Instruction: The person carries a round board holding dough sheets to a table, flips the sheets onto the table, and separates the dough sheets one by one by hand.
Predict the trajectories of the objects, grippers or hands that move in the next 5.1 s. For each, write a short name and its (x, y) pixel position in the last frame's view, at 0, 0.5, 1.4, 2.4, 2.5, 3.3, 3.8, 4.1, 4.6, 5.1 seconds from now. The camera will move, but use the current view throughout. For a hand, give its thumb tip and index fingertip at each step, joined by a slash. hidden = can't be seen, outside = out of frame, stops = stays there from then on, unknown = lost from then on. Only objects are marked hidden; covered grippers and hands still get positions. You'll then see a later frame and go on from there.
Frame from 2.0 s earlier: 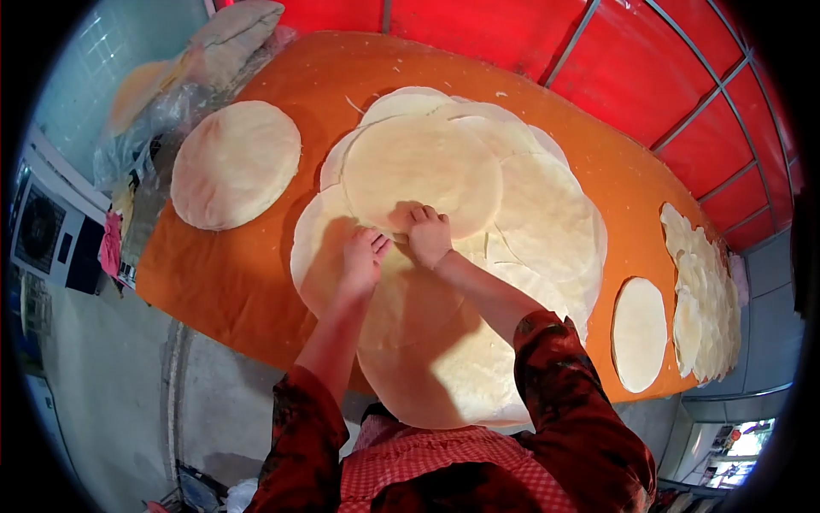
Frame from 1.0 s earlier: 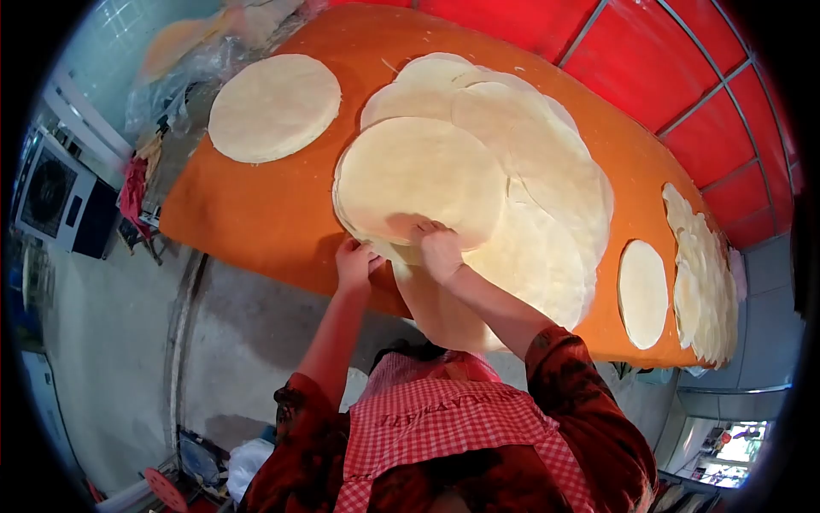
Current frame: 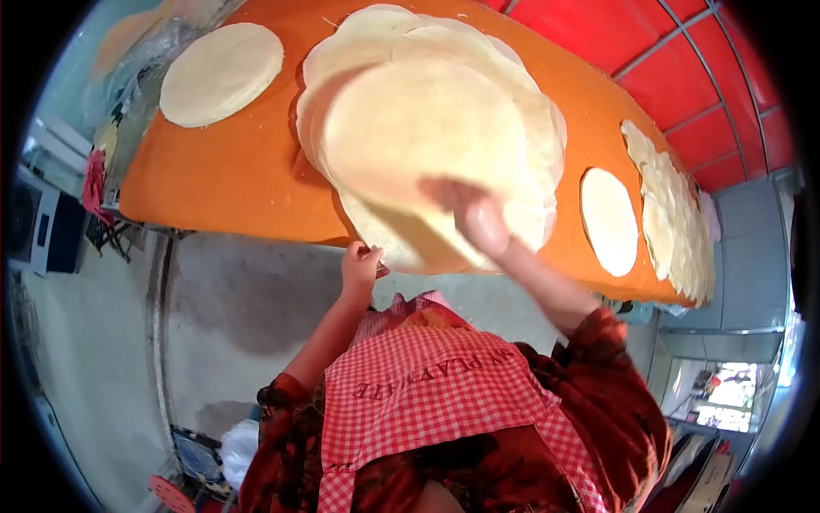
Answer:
stack of round dough sheets: (423, 135) (437, 192) (507, 205) (511, 210) (511, 201) (497, 196) (472, 191) (478, 191) (503, 186) (490, 129)
left hand: (380, 249)/(375, 249) (380, 249)/(378, 247) (446, 268)/(447, 269) (441, 239)/(451, 240) (435, 233)/(451, 237) (442, 220)/(440, 211) (439, 214)/(434, 206) (439, 211)/(436, 208) (485, 196)/(477, 182) (414, 168)/(411, 164)
right hand: (448, 196)/(429, 184) (431, 263)/(429, 242) (498, 262)/(493, 253) (481, 259)/(483, 241) (489, 248)/(486, 235) (521, 209)/(524, 195) (531, 194)/(544, 188) (527, 174)/(551, 164) (463, 133)/(463, 130) (567, 153)/(559, 151)

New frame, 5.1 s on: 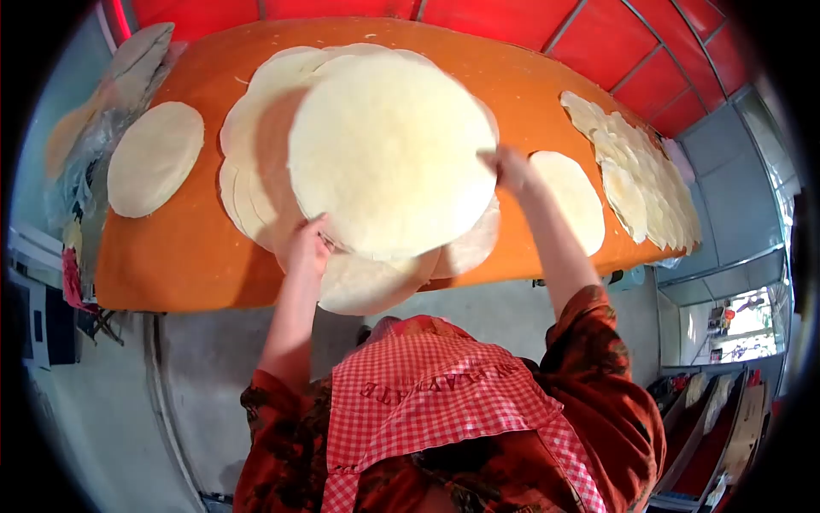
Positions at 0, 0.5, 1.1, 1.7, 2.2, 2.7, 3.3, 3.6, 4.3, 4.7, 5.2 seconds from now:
stack of round dough sheets: (391, 154) (394, 200) (377, 205) (367, 216) (371, 157) (374, 192) (375, 191) (399, 185) (589, 190) (571, 204) (570, 204)
left hand: (325, 216)/(323, 212) (335, 232)/(329, 230) (323, 240)/(327, 229) (327, 253)/(313, 244) (272, 185)/(299, 175) (323, 230)/(314, 224) (320, 228)/(315, 226) (334, 220)/(324, 200) (556, 183)/(550, 170) (530, 193)/(523, 187) (538, 195)/(530, 176)
right hand: (482, 152)/(474, 152) (468, 169)/(454, 173) (444, 205)/(445, 199) (428, 181)/(424, 186) (444, 177)/(444, 164) (459, 173)/(442, 175) (432, 165)/(429, 170) (456, 168)/(451, 162) (621, 202)/(618, 196) (606, 211)/(602, 208) (603, 216)/(604, 214)

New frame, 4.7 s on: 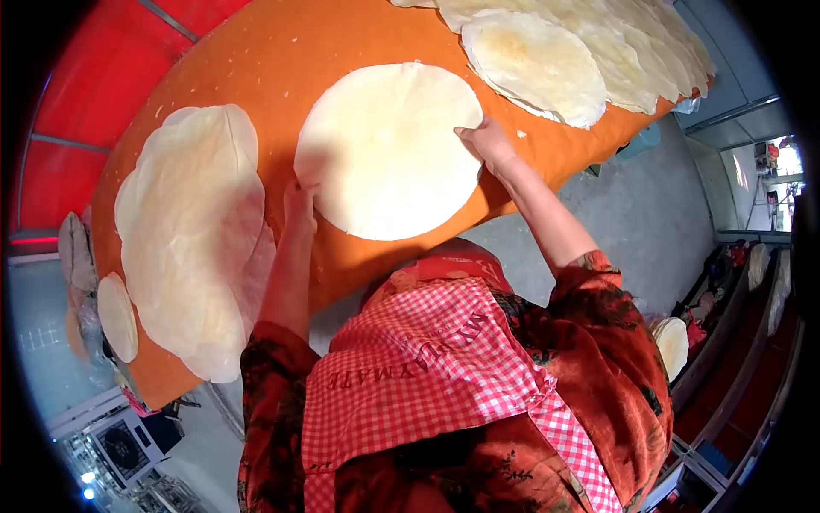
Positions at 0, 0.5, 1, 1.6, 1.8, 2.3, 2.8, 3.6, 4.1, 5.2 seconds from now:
stack of round dough sheets: (389, 150) (389, 151) (380, 151) (366, 151) stops
stack of round dough sheets: hidden hidden hidden hidden hidden hidden (156, 180) (138, 215) (136, 219) (187, 231)
left hand: (317, 182)/(310, 176) (320, 183)/(297, 167) (336, 174)/(323, 147) (346, 173)/(331, 148) (338, 172)/(327, 151) (257, 226)/(243, 216) (182, 279)/(179, 281) (159, 256)/(160, 255) (151, 261)/(156, 248) (192, 287)/(195, 279)
right hand: (456, 127)/(455, 119) (467, 129)/(483, 115) (455, 135)/(475, 110) (343, 120)/(346, 87) (327, 119)/(331, 91) (206, 218)/(189, 196) (161, 159)/(165, 158) (160, 236)/(153, 229) (159, 239)/(149, 232) (223, 273)/(206, 262)

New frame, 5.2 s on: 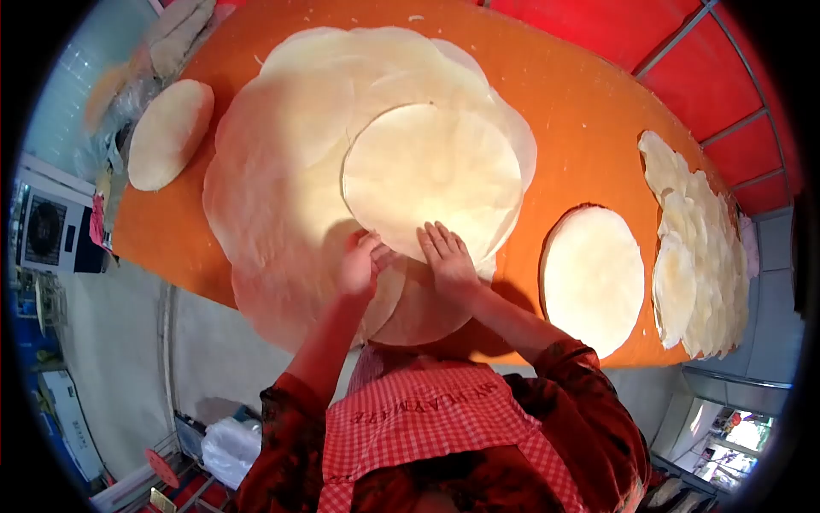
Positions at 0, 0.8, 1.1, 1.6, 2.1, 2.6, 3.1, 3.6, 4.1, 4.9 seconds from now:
stack of round dough sheets: (432, 183) (425, 115) (416, 119) (413, 115) (292, 15) (259, 116) (256, 119) (253, 111) (290, 254) (298, 275)
left hand: (375, 235)/(375, 226) (355, 171)/(356, 166) (359, 167)/(358, 165) (357, 155)/(362, 151) (240, 178)/(237, 178) (238, 176)/(240, 178) (227, 171)/(242, 167) (233, 184)/(239, 181) (267, 333)/(272, 321) (272, 335)/(279, 319)
right hand: (433, 261)/(425, 233) (437, 164)/(428, 155) (418, 180)/(412, 162) (415, 172)/(413, 145) (333, 39)/(328, 38) (268, 162)/(267, 156) (256, 171)/(251, 147) (253, 142)/(250, 134) (326, 326)/(309, 308) (314, 350)/(299, 324)

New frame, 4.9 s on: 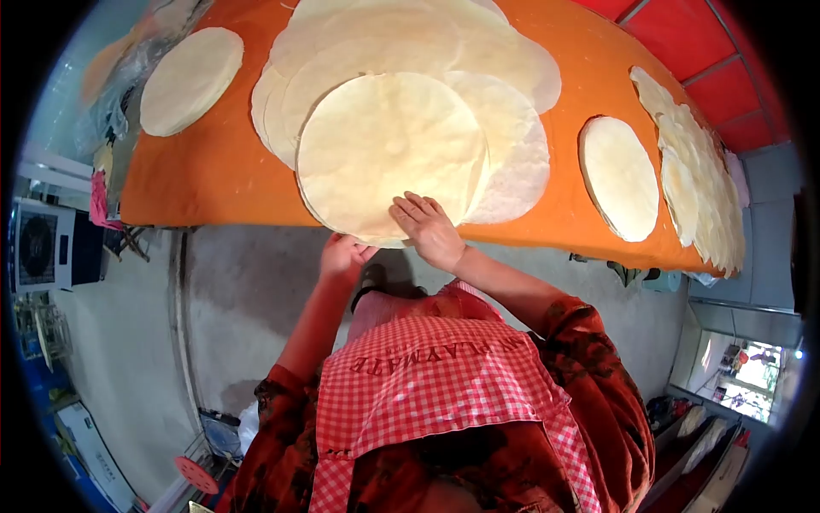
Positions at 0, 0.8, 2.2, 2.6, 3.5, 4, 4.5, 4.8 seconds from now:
stack of round dough sheets: (391, 158) (388, 168) (349, 93) (345, 95) (353, 98) (379, 3) (485, 140) (490, 143)
left hand: (358, 231)/(362, 215) (306, 116)/(314, 103) (305, 151)/(300, 148) (293, 140)/(297, 132) (309, 157)/(305, 138) (361, 173)/(365, 167) (424, 201)/(430, 197) (432, 196)/(437, 193)
right hand: (409, 238)/(397, 206) (438, 241)/(420, 226) (333, 159)/(333, 135) (322, 173)/(338, 128) (335, 168)/(332, 139) (425, 7)/(412, 1) (472, 209)/(473, 187) (478, 211)/(478, 187)

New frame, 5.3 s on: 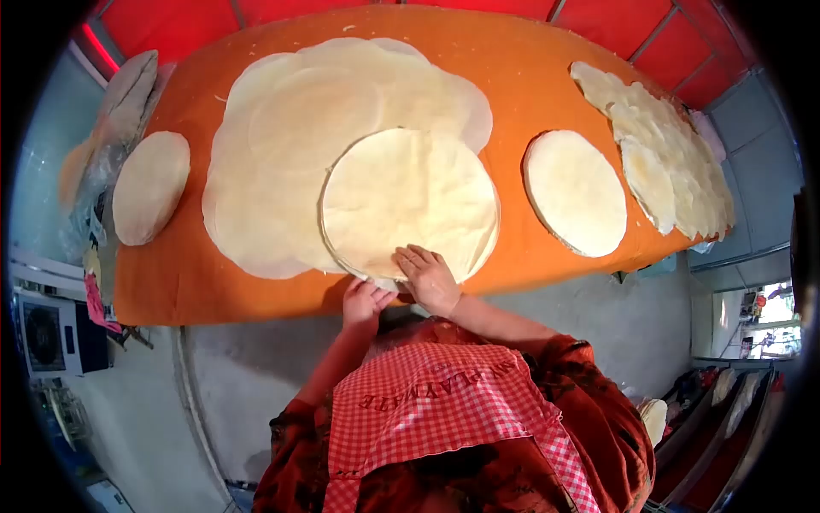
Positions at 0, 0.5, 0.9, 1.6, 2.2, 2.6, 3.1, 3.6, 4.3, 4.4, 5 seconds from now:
stack of round dough sheets: (410, 206) (393, 206) (386, 185) (296, 101) (266, 77) (298, 103) (264, 43) (289, 110) (279, 88) (275, 66) (320, 84)
left hand: (371, 279)/(375, 270) (368, 273)/(377, 267) (362, 252)/(373, 246) (276, 176)/(275, 173) (268, 174)/(271, 172) (268, 172)/(272, 168) (268, 171)/(272, 167) (266, 169)/(274, 161) (251, 170)/(254, 168) (250, 187)/(251, 187) (269, 168)/(269, 166)
right hand: (404, 283)/(400, 256) (398, 286)/(390, 254) (418, 233)/(414, 232) (323, 144)/(312, 138) (295, 80)/(281, 74) (329, 118)/(325, 116) (297, 61)/(288, 59) (316, 150)/(306, 140) (317, 88)/(311, 83) (304, 62)/(298, 57) (349, 62)/(353, 57)

